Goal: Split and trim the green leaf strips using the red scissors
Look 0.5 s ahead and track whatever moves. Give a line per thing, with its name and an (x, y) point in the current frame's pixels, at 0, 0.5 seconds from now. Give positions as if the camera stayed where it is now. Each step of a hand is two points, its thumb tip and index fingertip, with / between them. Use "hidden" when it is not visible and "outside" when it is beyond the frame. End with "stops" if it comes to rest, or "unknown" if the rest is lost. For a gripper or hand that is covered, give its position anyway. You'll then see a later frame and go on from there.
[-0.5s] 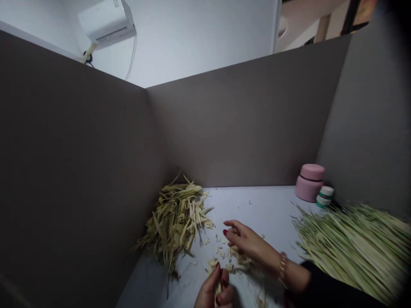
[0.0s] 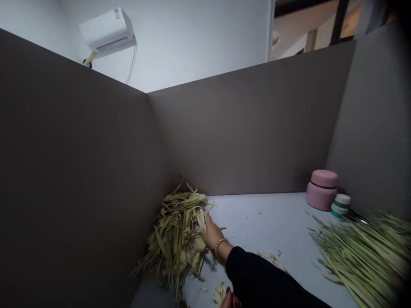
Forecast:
small bundle of trimmed pale leaf strips: (220, 301) (207, 293)
handful of wide pale leaf husks: (200, 222) (268, 301)
right hand: (199, 225)/(201, 218) (280, 302)/(267, 264)

